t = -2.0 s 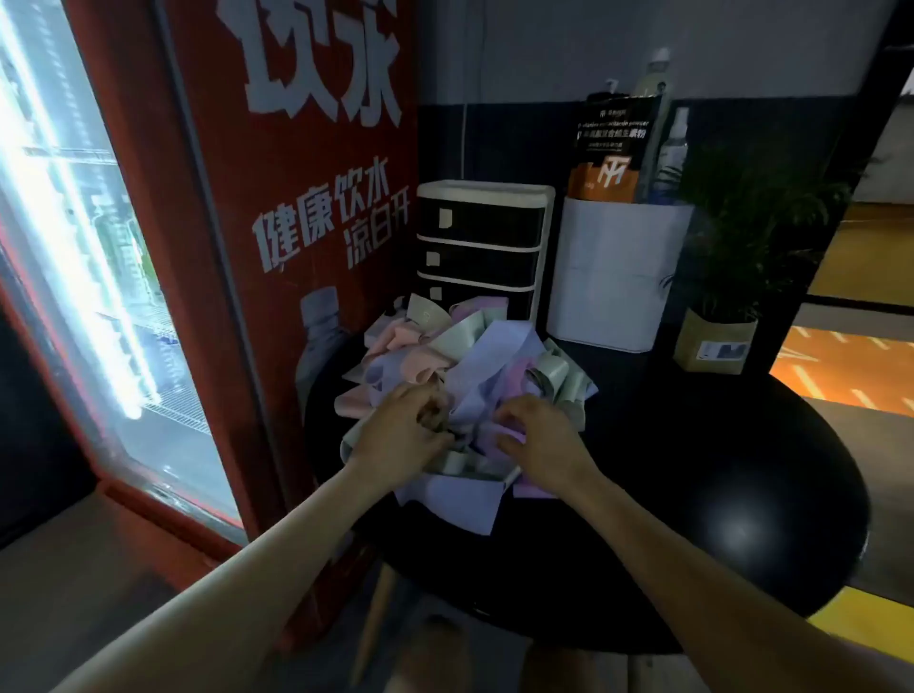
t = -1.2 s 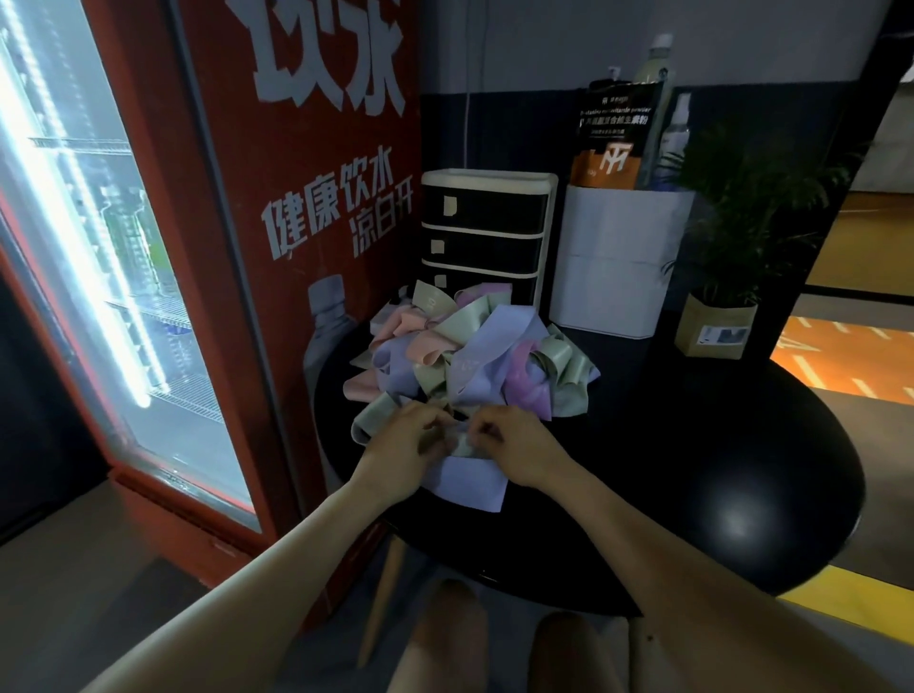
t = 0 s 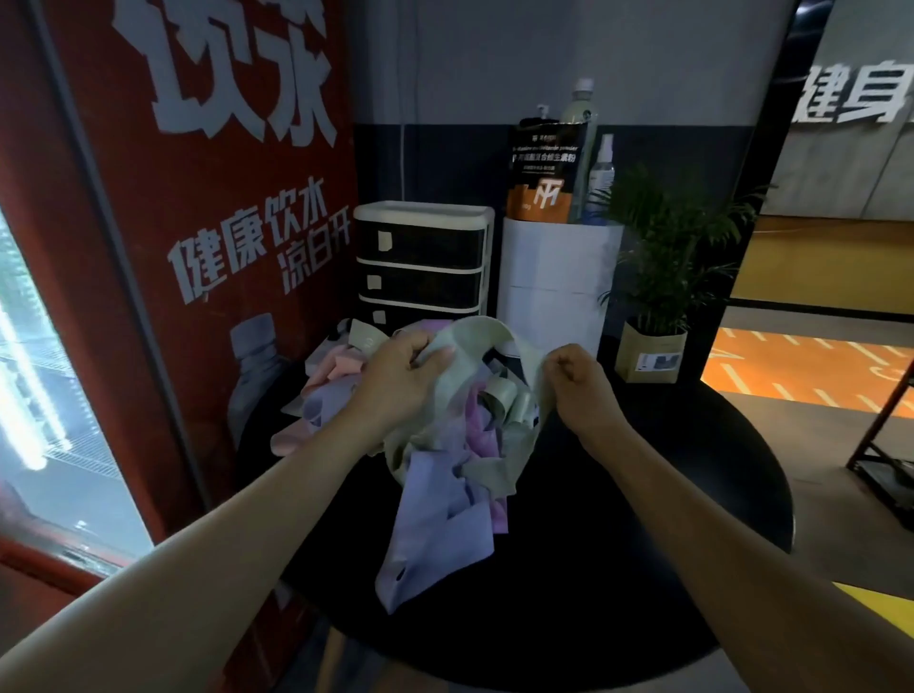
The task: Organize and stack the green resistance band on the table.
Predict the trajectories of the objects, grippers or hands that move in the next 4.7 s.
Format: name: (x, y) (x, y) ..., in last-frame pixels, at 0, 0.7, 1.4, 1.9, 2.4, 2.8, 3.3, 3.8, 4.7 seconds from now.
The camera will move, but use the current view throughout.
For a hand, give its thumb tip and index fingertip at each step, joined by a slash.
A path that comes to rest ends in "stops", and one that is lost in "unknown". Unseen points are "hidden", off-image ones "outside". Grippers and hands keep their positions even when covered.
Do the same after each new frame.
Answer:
green resistance band: (478, 350) (382, 542) (312, 496) (377, 372) (437, 384) (532, 361) (537, 370) (598, 326) (618, 355)
lavender resistance band: (433, 529) (443, 550) (433, 526) (449, 368) (490, 532) stops
left hand: (452, 348)/(447, 368) (365, 499)/(365, 524) (299, 420)/(314, 437) (371, 264)/(388, 284) (452, 265)/(460, 281) (507, 272)/(504, 271) (532, 250)/(546, 252) (539, 385)/(540, 376) (505, 415)/(542, 399)
right hand: (553, 364)/(545, 369) (454, 449)/(429, 439) (404, 436)/(419, 439) (481, 288)/(482, 298) (489, 275)/(477, 296) (546, 287)/(547, 282) (548, 255)/(553, 256) (683, 207)/(686, 211) (714, 304)/(713, 305)

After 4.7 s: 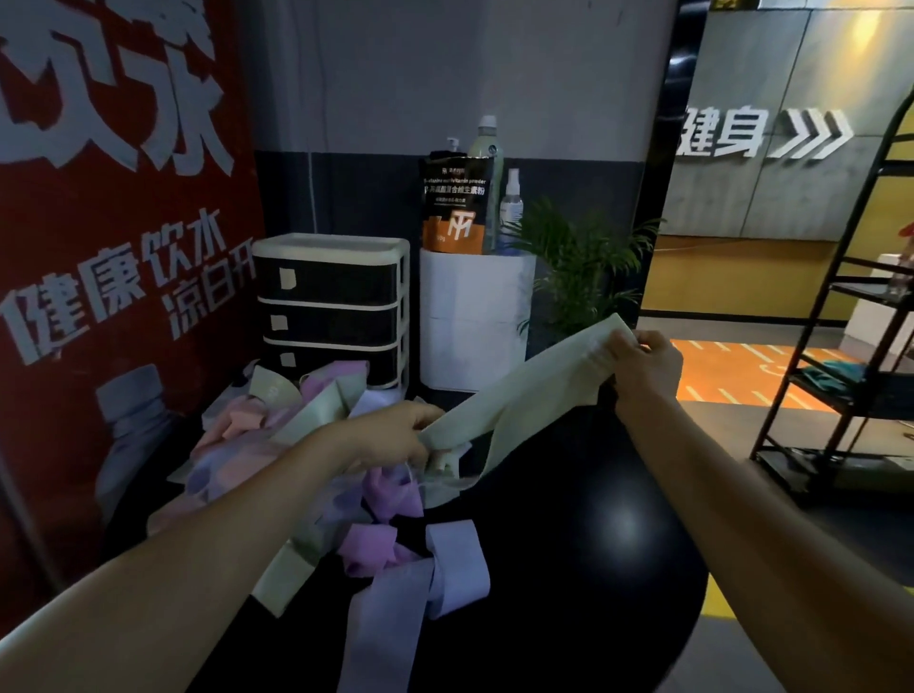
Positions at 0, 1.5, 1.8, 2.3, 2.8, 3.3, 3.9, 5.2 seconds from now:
green resistance band: (526, 397) (580, 418) (579, 424) (580, 423) (572, 421) (564, 426) stops
green resistance band: hidden hidden hidden (423, 436) (423, 436) (442, 451) (416, 365) (442, 330)
left hand: (418, 468)/(456, 446) (483, 404)/(479, 412) (484, 413)/(481, 420) (533, 447)/(535, 424) (517, 431)/(528, 419) (441, 422)/(441, 423) (359, 417)/(372, 392) (384, 316)/(393, 329)
right hand: (616, 335)/(615, 337) (659, 435)/(658, 434) (654, 439)/(653, 441) (589, 447)/(589, 425) (588, 446)/(584, 433) (445, 470)/(452, 433) (445, 343)/(431, 347) (494, 283)/(484, 297)

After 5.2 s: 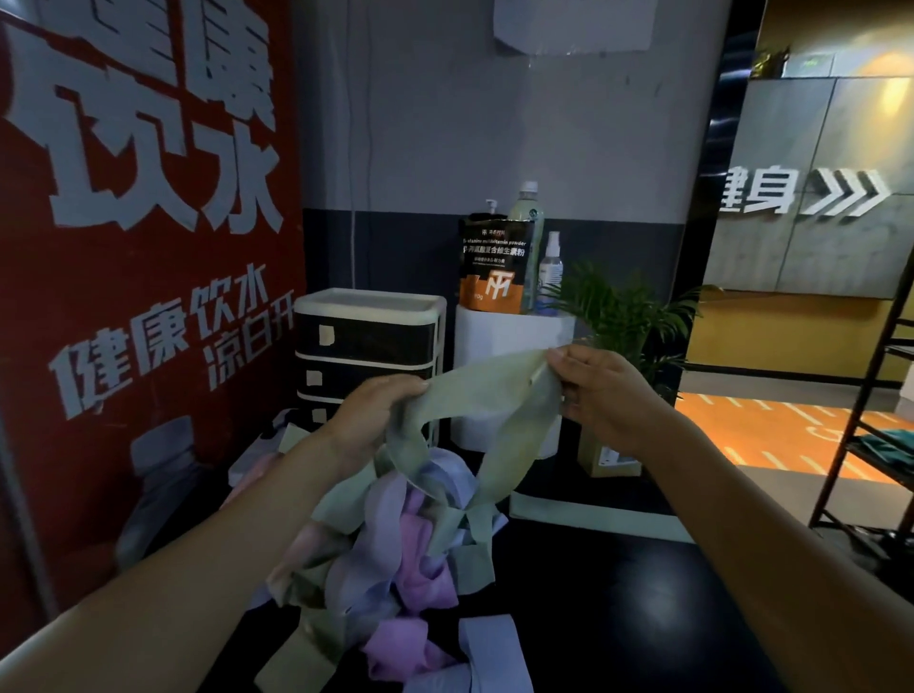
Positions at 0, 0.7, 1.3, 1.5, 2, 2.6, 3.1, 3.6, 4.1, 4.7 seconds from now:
green resistance band: (486, 400) (510, 428) (537, 400) (535, 401) (517, 416) (416, 383) (382, 374) (438, 402) (548, 446) (616, 509)
left hand: (426, 384)/(436, 400) (516, 370)/(517, 373) (556, 362)/(557, 352) (556, 350)/(558, 358) (549, 356)/(550, 339) (396, 296)/(382, 282) (314, 317)/(296, 304) (354, 341)/(341, 330) (457, 394)/(451, 389) (523, 479)/(516, 475)
right hand: (544, 355)/(534, 370) (526, 363)/(542, 344) (577, 293)/(592, 298) (592, 304)/(596, 307) (545, 340)/(555, 338) (452, 478)/(480, 481) (462, 404)/(461, 409) (534, 451)/(524, 446) (632, 492)/(637, 497) (714, 516)/(715, 509)

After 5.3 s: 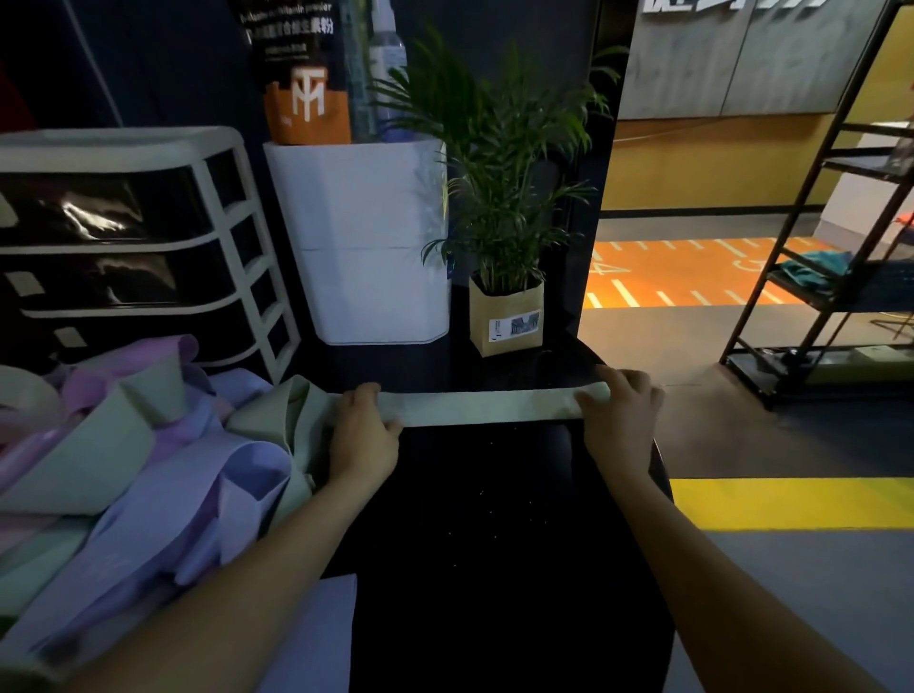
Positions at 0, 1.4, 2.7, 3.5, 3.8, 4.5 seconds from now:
green resistance band: (286, 421) (296, 456) (145, 362) (108, 371) (205, 401) (420, 370)
left hand: (393, 415)/(375, 387) (274, 423)/(284, 407) (190, 346)/(169, 286) (114, 131)/(129, 151) (246, 207)/(227, 158) (343, 406)/(333, 417)
right hand: (586, 390)/(594, 365) (329, 410)/(342, 393) (217, 237)/(196, 249) (205, 123)/(189, 111) (269, 109)/(245, 97) (582, 294)/(583, 276)

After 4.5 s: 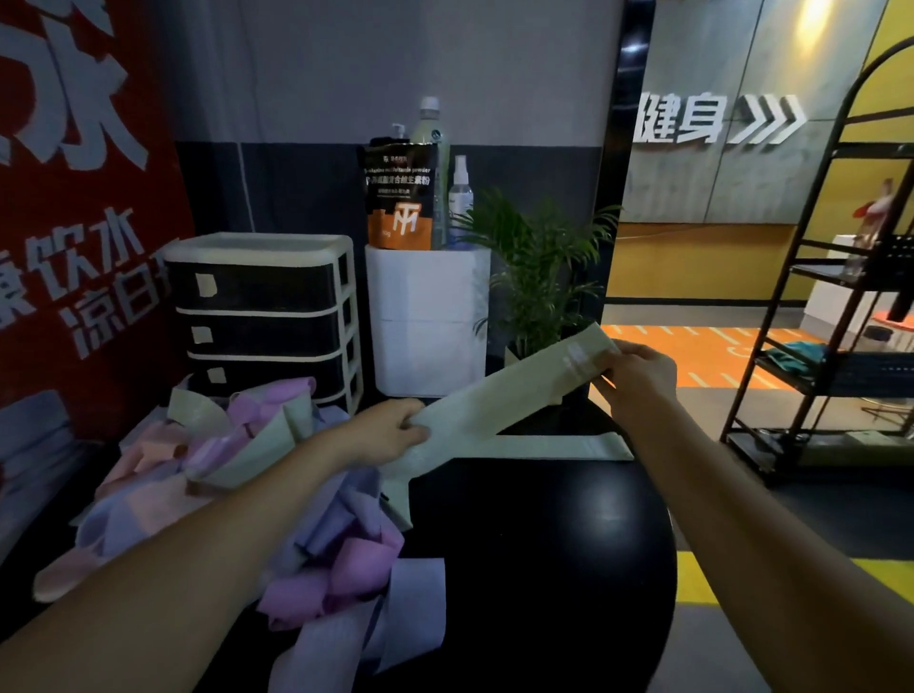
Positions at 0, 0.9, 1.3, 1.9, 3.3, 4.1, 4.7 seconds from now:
green resistance band: (497, 400) (534, 422) (538, 428) (527, 428) (514, 435) (477, 445) (477, 445)
green resistance band: hidden (399, 494) (399, 494) (399, 494) (399, 494) (379, 457) (365, 386)
left hand: (432, 429)/(425, 436) (448, 419)/(433, 414) (453, 429)/(443, 422) (454, 448)/(435, 417) (411, 446)/(411, 439) (343, 456)/(342, 459) (310, 431)/(312, 443)
right hand: (599, 358)/(600, 346) (625, 429)/(622, 422) (631, 438)/(625, 436) (591, 441)/(597, 424) (525, 448)/(526, 429) (388, 508)/(400, 521) (396, 325)/(396, 344)

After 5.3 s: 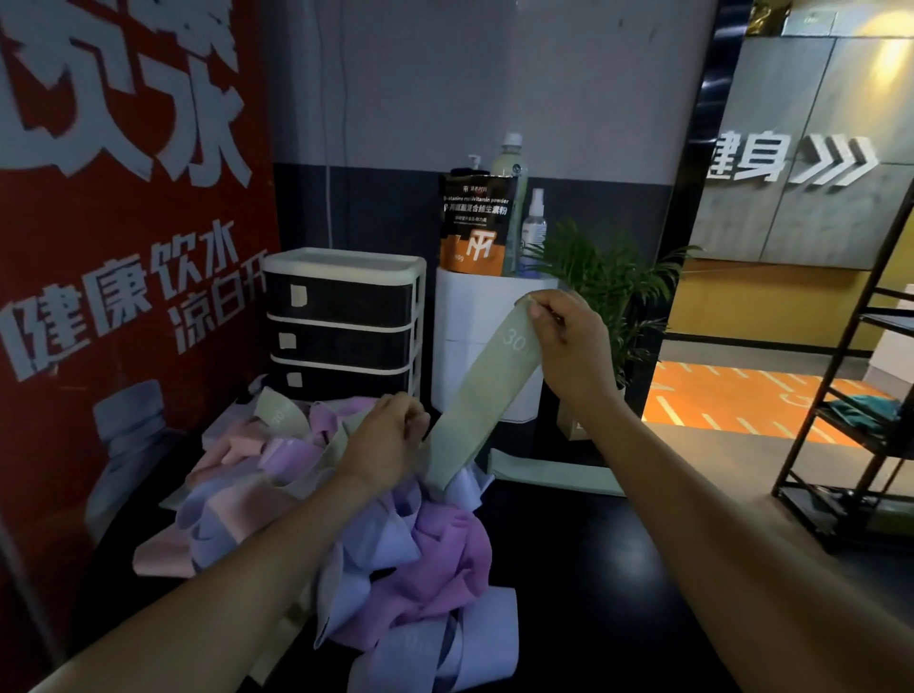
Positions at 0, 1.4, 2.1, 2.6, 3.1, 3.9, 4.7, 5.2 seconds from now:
green resistance band: (483, 393) (518, 392) (589, 458) (586, 473) (588, 473) (586, 473) (600, 479) (600, 479)
left hand: (421, 416)/(420, 425) (461, 338)/(452, 321) (493, 431)/(492, 432) (494, 459)/(490, 452) (502, 477)/(493, 447) (498, 473)/(491, 445) (421, 430)/(425, 415) (344, 454)/(355, 430)
right hand: (539, 305)/(521, 302) (597, 464)/(607, 483) (686, 462)/(689, 456) (691, 483)/(683, 473) (597, 484)/(599, 462) (600, 483)/(590, 475) (478, 447)/(474, 432) (395, 450)/(393, 420)

